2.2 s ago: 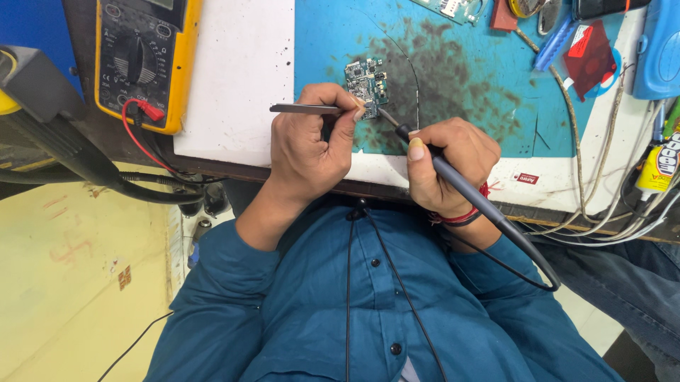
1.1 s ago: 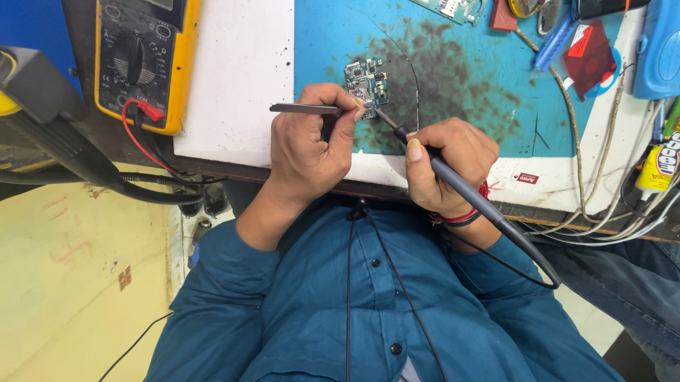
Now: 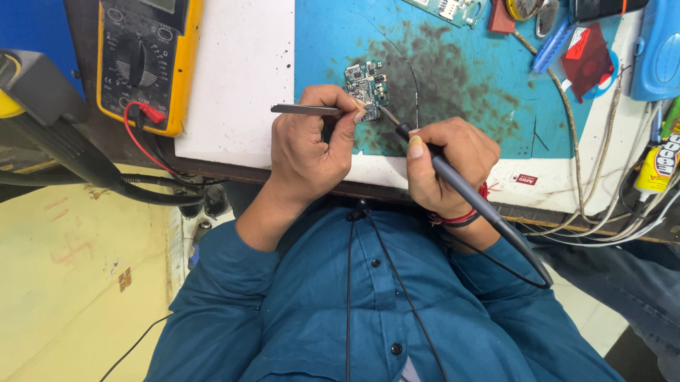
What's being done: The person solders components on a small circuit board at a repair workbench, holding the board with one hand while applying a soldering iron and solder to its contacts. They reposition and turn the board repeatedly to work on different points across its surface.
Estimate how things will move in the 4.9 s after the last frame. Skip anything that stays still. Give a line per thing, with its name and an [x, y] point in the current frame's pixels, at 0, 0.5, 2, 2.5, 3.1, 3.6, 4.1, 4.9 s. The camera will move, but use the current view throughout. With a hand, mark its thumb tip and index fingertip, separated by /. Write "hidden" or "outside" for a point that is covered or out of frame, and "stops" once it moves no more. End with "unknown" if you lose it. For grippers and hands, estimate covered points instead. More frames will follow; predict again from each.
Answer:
small green circuit board: [367, 90] [366, 90] [367, 90] [366, 90] [367, 90] [368, 95] [367, 107] [367, 106]
grey soldering iron: [447, 173] [446, 173] [443, 174] [447, 171] [448, 169] [418, 158] [438, 145] [450, 175]
right hand: [413, 135]/[420, 138] [412, 135]/[419, 139] [411, 135]/[416, 137] [414, 132]/[421, 136] [415, 132]/[422, 134] [389, 127]/[399, 105] [412, 113]/[432, 91] [411, 133]/[417, 137]

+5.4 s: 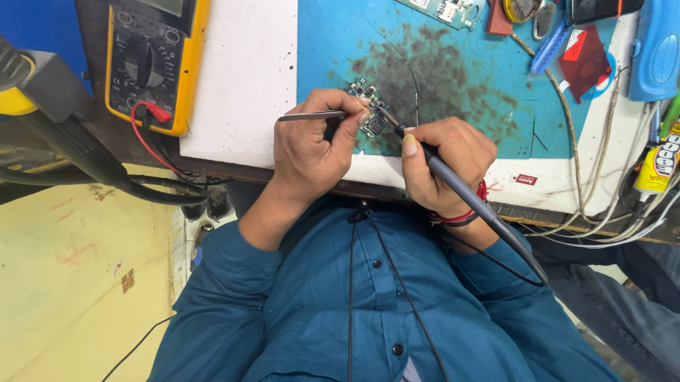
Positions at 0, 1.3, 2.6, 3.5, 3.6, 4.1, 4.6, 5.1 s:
grey soldering iron: [446, 175] [417, 139] [444, 171] stops
right hand: [409, 133]/[415, 137] [387, 124]/[406, 93] [403, 134]/[409, 130] stops

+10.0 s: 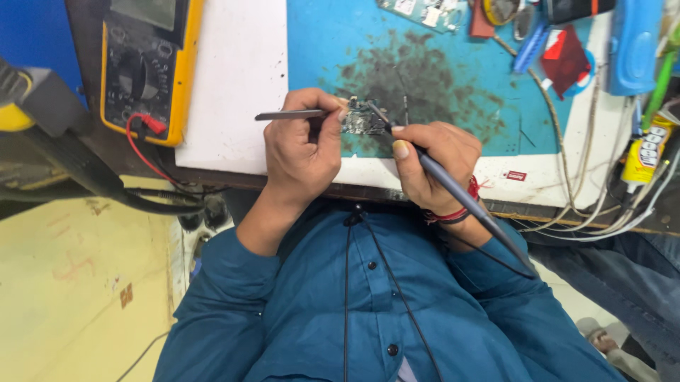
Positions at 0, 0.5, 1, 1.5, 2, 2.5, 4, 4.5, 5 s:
small green circuit board: [363, 117] [365, 124] [378, 116] [375, 107] [373, 105] [374, 106] hidden [376, 104] [374, 104]
grey soldering iron: [436, 171] [395, 152] [406, 145] [449, 163] [437, 164] [438, 168] [347, 131] [448, 164] [439, 167]
metal tweezers: [297, 114] [288, 112] [299, 112] [300, 103] [312, 109] [311, 109] [302, 113] [302, 106] [308, 109]
left hand: [341, 111]/[331, 103] [335, 106]/[325, 101] [348, 114]/[336, 109] [347, 104]/[336, 98] [352, 106]/[343, 103] [351, 108]/[342, 105] [317, 79]/[310, 65] [347, 104]/[340, 101] [352, 103]/[344, 102]
right hand: [397, 138]/[401, 130] [381, 144]/[389, 109] [394, 128]/[408, 98] [405, 130]/[408, 125] [395, 131]/[399, 126] [395, 130]/[400, 129] [327, 136]/[347, 93] [408, 128]/[411, 120] [403, 132]/[407, 133]

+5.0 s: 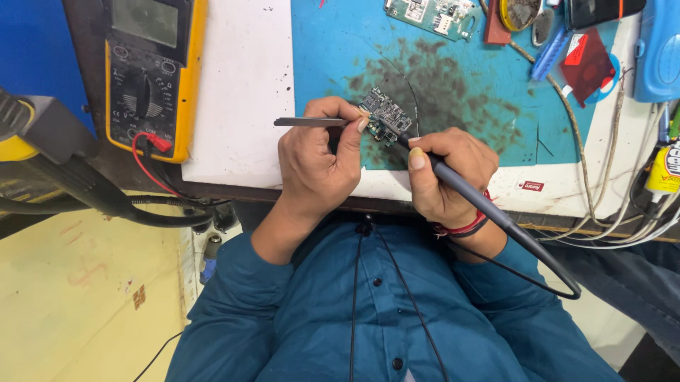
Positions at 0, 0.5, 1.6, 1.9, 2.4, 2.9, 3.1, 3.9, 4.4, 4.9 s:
grey soldering iron: [454, 180] [453, 181] [452, 181] [452, 180] [452, 180] [452, 180] [452, 180] [454, 180] [414, 149] [451, 177]
right hand: [415, 145]/[419, 145] [414, 147]/[418, 145] [414, 145]/[420, 145] [415, 145]/[421, 146] [415, 144]/[419, 145] [415, 145]/[419, 146] [417, 145]/[421, 147] [419, 147]/[423, 148] [399, 135]/[405, 99] [412, 140]/[427, 126]

